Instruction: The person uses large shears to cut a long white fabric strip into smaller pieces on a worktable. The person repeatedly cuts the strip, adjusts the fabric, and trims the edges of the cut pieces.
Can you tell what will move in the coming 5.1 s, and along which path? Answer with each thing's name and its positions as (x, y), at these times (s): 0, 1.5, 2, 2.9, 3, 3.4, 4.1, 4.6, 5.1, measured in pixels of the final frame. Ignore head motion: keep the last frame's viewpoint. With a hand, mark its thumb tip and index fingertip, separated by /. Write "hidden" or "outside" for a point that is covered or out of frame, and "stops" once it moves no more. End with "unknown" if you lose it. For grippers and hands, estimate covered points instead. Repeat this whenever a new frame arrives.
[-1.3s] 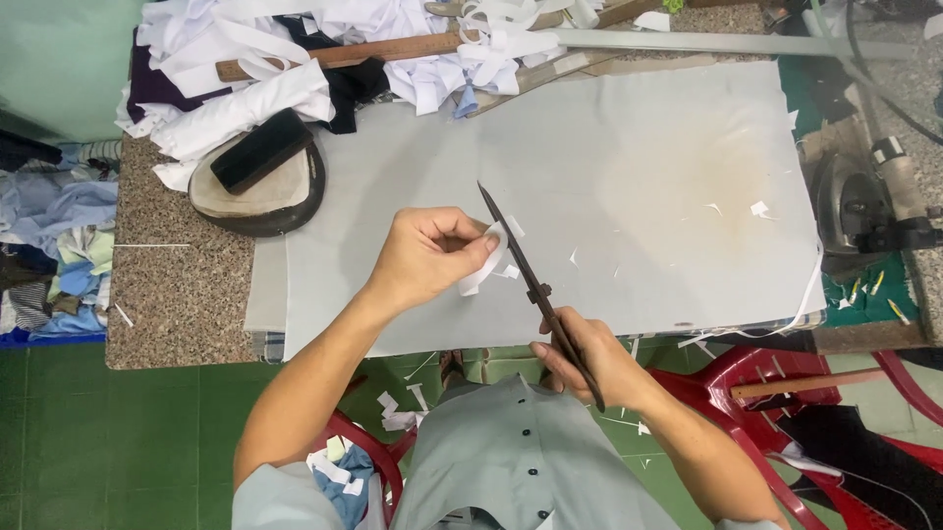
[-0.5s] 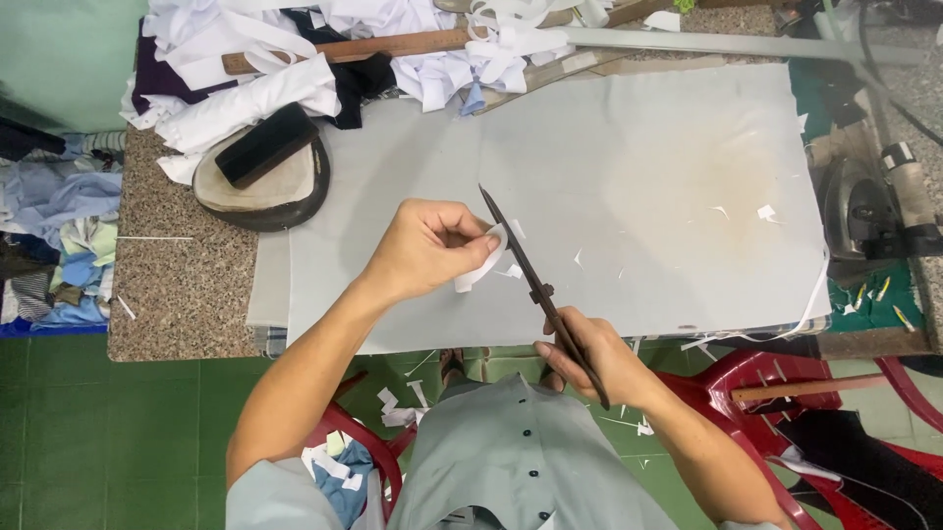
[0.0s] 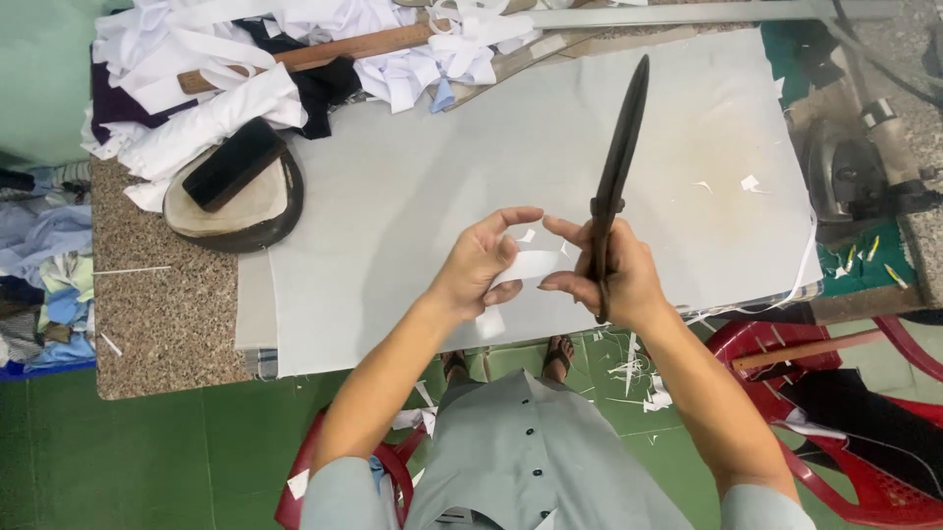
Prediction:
large dark metal shears: (609, 199) (796, 200) (488, 135) (513, 205) (537, 205) (559, 223) (550, 197) stops
folded white fabric strip: (519, 269) (729, 238) (542, 260) (448, 207) (448, 207) (449, 220) (457, 225) stops
left hand: (515, 234)/(537, 218) (642, 393)/(644, 377) (571, 291)/(580, 287) (431, 248)/(432, 247) (447, 254)/(444, 243) (508, 292)/(492, 248) (581, 256)/(581, 224) stops
right hand: (541, 285)/(575, 245) (717, 264)/(764, 249) (517, 197)/(531, 158) (501, 242)/(522, 232) (521, 240)/(545, 233) (546, 259)/(574, 246) (723, 269)/(741, 255) (608, 153)/(617, 132) (763, 353)/(790, 356)

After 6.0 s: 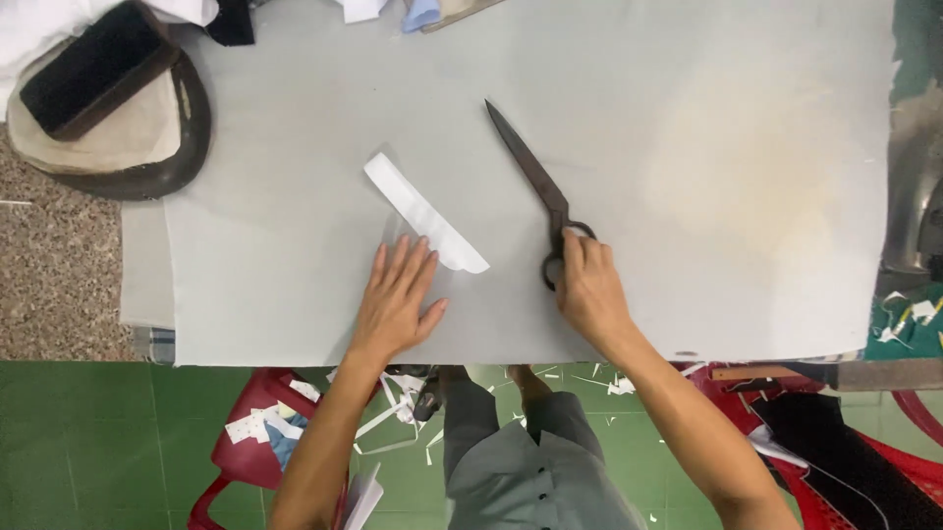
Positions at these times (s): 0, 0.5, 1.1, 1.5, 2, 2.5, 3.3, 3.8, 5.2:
large dark metal shears: (550, 197) (535, 212) (533, 293) (538, 348) (516, 328) (517, 328) (519, 329) (524, 329) (542, 283)
left hand: (449, 298)/(440, 254) (468, 301)/(459, 250) (475, 312)/(466, 262) stops
right hand: (573, 275)/(568, 233) (541, 295)/(526, 260) (548, 355)/(546, 344) (565, 403)/(559, 406) (530, 385)/(536, 381) (535, 385)/(539, 384) (532, 384)/(541, 384) (543, 382)/(548, 377) (545, 347)/(558, 328)

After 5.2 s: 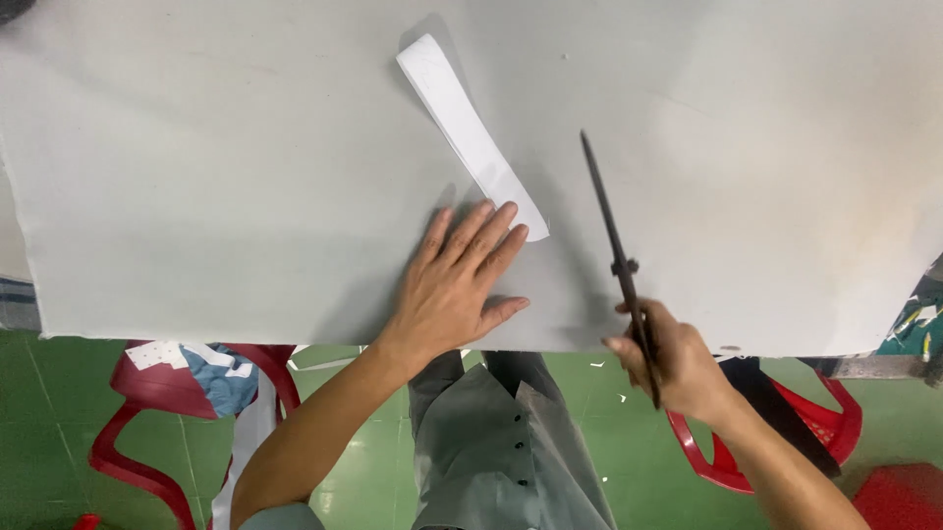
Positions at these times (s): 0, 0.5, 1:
large dark metal shears: (623, 268) (586, 142) (584, 145)
right hand: (608, 346)/(619, 318) (544, 226)/(591, 208) (538, 232)/(593, 209)

